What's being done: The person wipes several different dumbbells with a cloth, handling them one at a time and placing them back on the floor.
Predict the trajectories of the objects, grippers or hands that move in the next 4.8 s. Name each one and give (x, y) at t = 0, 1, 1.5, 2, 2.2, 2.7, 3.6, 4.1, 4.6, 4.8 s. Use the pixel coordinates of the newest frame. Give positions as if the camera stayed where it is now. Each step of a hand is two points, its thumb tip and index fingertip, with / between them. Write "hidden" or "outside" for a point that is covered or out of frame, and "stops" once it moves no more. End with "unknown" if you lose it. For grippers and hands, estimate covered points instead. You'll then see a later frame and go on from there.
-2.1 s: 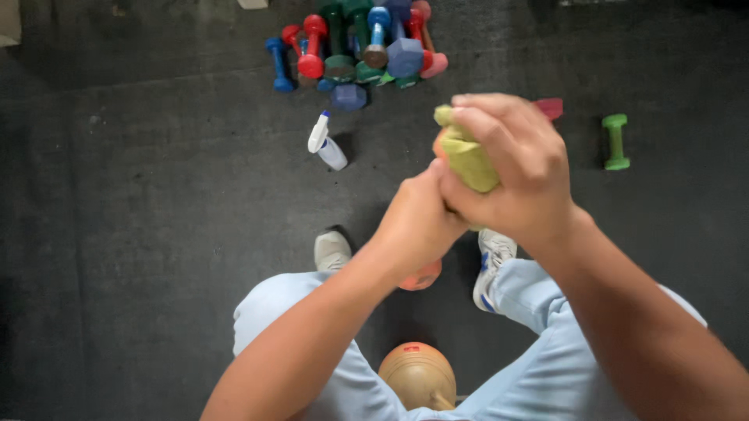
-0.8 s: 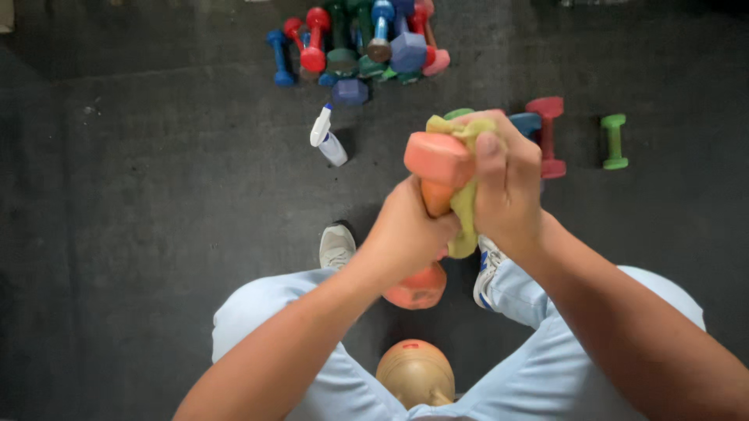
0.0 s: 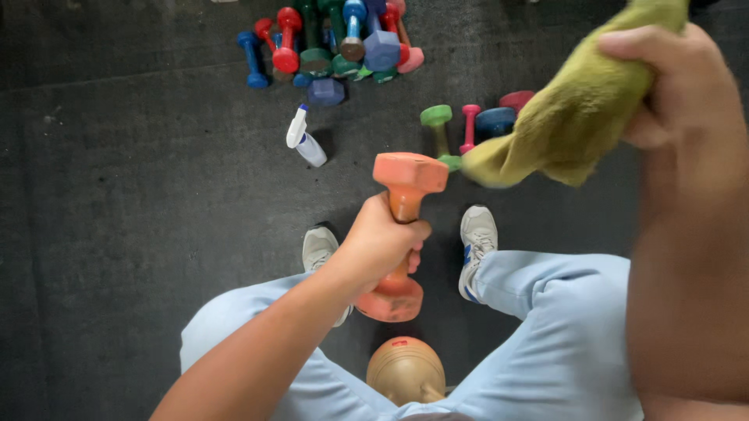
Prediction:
orange dumbbell: (400, 234) (416, 225) (400, 178) (411, 185) (409, 183) (395, 188) (421, 176) (414, 186) (410, 208) (394, 182)
yellow-green cloth: (576, 108) (479, 165) (466, 169) (472, 185) (423, 219) (445, 219) (439, 227) (426, 204) (462, 234) (430, 207)
left hand: (421, 239)/(412, 227) (429, 223)/(420, 217) (422, 197)/(396, 169) (387, 153)/(439, 195) (390, 153)/(430, 142) (424, 148)/(412, 158) (471, 207)/(443, 143) (447, 223)/(397, 131) (444, 239)/(402, 155) (419, 183)/(366, 128)
right hand: (605, 47)/(623, 46) (455, 133)/(460, 171) (464, 156)/(463, 130) (434, 196)/(476, 168) (385, 251)/(414, 212) (467, 239)/(457, 228) (405, 237)/(407, 201) (421, 225)/(437, 204) (461, 278)/(426, 242) (430, 216)/(421, 192)

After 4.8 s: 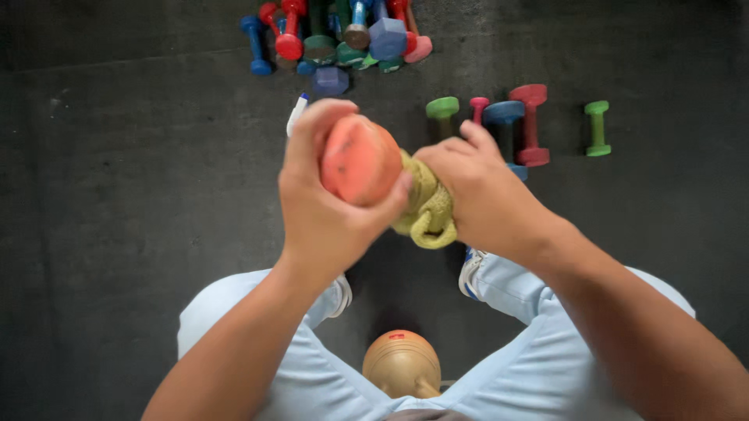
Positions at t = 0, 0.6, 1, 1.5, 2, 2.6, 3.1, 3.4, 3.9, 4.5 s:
orange dumbbell: (386, 175) (376, 151) (381, 164) (388, 160) (401, 164) (414, 183) (397, 135) (413, 145) (430, 162) (412, 140)
yellow-green cloth: (424, 202) (485, 125) (466, 123) (497, 193) (556, 132) (515, 118) (559, 109) (579, 116) (555, 94) (591, 75)
left hand: (409, 178)/(354, 119) (357, 169)/(270, 118) (364, 191)/(262, 115) (297, 136)/(311, 119) (330, 160)/(320, 124) (357, 221)/(312, 150) (309, 135)/(338, 135) (331, 152)/(326, 118) (365, 182)/(342, 127) (325, 139)/(347, 134)
right hand: (424, 211)/(416, 187) (533, 164)/(425, 93) (472, 156)/(429, 127) (458, 215)/(489, 125) (524, 171)/(523, 116) (547, 85)/(495, 109) (522, 140)/(519, 96) (550, 130)/(515, 143) (580, 68)/(547, 89) (568, 54)/(631, 46)

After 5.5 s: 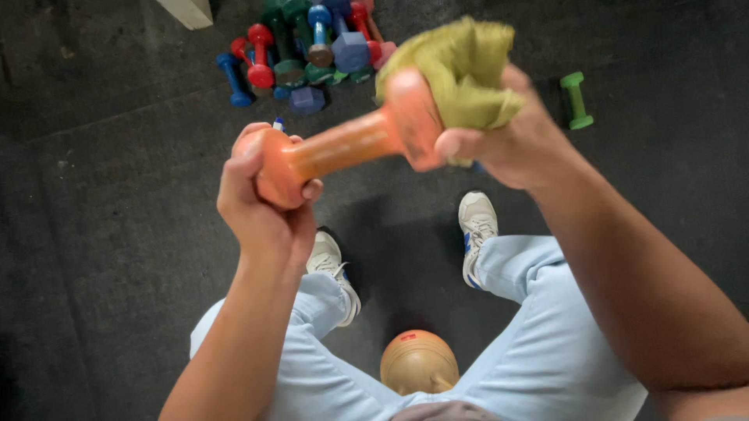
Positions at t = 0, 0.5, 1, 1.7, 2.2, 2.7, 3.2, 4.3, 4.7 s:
orange dumbbell: (345, 145) (349, 101) (303, 158) (398, 217) (395, 220) (373, 234) (357, 245) (376, 271) (382, 266)
yellow-green cloth: (456, 72) (483, 65) (436, 85) (394, 133) (400, 154) (402, 216) (427, 197) (421, 225) (441, 201)
left hand: (260, 158)/(274, 139) (223, 202)/(265, 79) (297, 126)/(319, 157) (422, 226)/(409, 229) (414, 229)/(396, 241) (406, 229)/(398, 240) (402, 248)/(388, 253) (411, 275)/(411, 271) (413, 280)/(399, 284)
right hand: (441, 144)/(436, 64) (479, 102)/(424, 106) (410, 96)/(407, 92) (380, 153)/(391, 154) (396, 178)/(398, 163) (381, 216)/(396, 213) (410, 220)/(434, 186) (413, 241)/(421, 205) (440, 234)/(428, 185)

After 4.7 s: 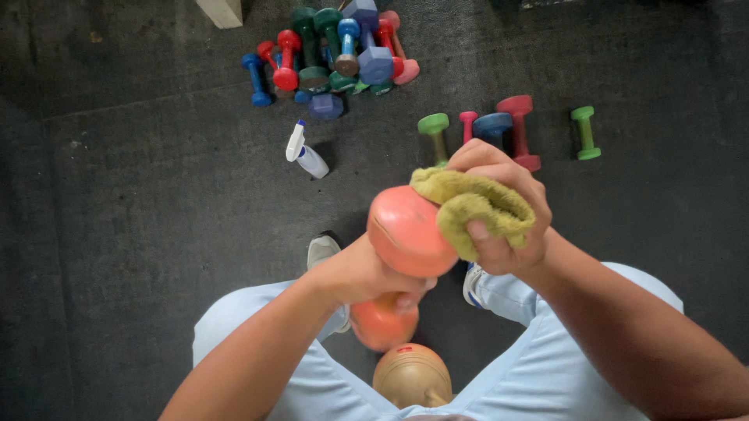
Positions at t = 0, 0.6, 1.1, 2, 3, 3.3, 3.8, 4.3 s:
orange dumbbell: (400, 269) (399, 259) (396, 263) (372, 218) (385, 241) (366, 224) (382, 232) (387, 249)
yellow-green cloth: (475, 208) (429, 184) (416, 205) (442, 170) (423, 171) (437, 221) (450, 182) (417, 176)
left hand: (430, 286)/(416, 289) (425, 273)/(413, 272) (431, 274)/(416, 278) (393, 236)/(385, 237) (408, 251)/(397, 254) (399, 240)/(387, 236) (402, 240)/(393, 247) (412, 252)/(402, 252)
right hand: (475, 239)/(460, 192) (427, 199)/(443, 196) (410, 217)/(427, 209) (424, 181)/(429, 168) (417, 187)/(430, 186) (411, 225)/(431, 217) (437, 188)/(453, 188) (413, 191)/(428, 182)

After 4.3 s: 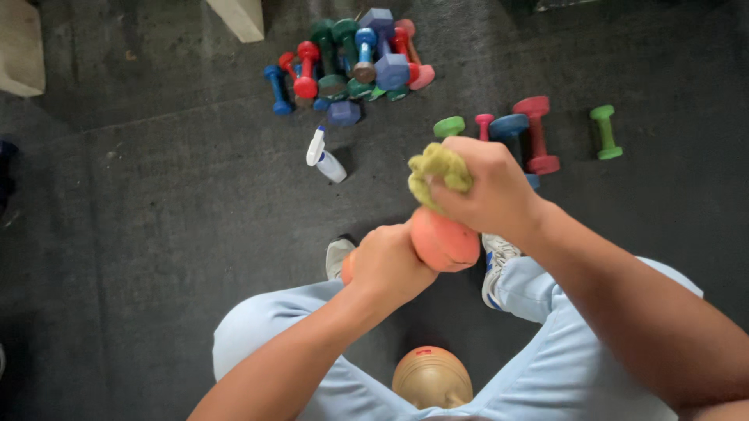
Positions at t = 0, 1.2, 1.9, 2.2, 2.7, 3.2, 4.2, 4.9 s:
orange dumbbell: (410, 248) (407, 232) (404, 257) (404, 266) (427, 241) (436, 265) (424, 216) (391, 181)
yellow-green cloth: (439, 175) (435, 192) (474, 176) (434, 237) (481, 183) (461, 205) (421, 197) (436, 244)
left hand: (434, 251)/(424, 251) (427, 235)/(423, 249) (427, 264)/(429, 259) (443, 264)/(448, 234) (454, 247)/(452, 244) (460, 281)/(453, 278) (386, 147)/(446, 151) (407, 135)/(400, 166)
right hand: (435, 190)/(450, 180) (416, 207)/(430, 189) (476, 179)/(459, 167) (410, 256)/(438, 223) (465, 184)/(467, 177) (446, 219)/(442, 222) (424, 232)/(419, 211) (455, 271)/(441, 247)

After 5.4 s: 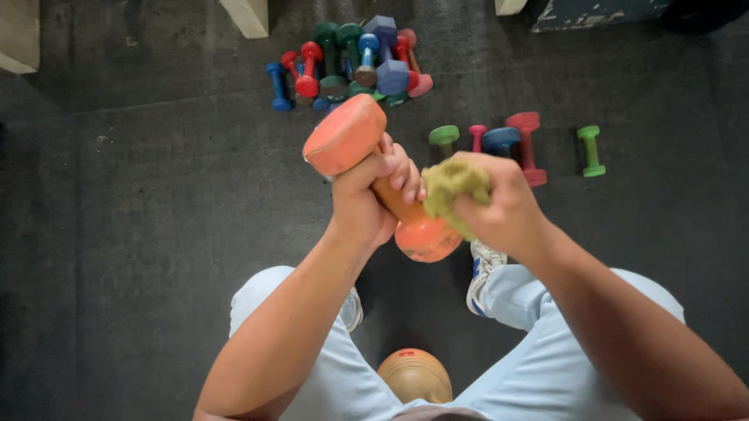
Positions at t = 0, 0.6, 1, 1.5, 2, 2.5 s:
orange dumbbell: (386, 185) (348, 163) (308, 165) (304, 163) (302, 169) (310, 172)
yellow-green cloth: (454, 193) (413, 234) (476, 144) (447, 155) (416, 214) (405, 220)
left hand: (397, 171)/(387, 163) (344, 149)/(337, 140) (290, 147)/(286, 142) (279, 142)/(278, 151) (276, 147)/(277, 160) (283, 146)/(285, 157)
right hand: (450, 209)/(440, 203) (436, 188)/(403, 221) (498, 140)/(475, 121) (414, 185)/(427, 167) (399, 235)/(409, 198) (398, 250)/(410, 209)

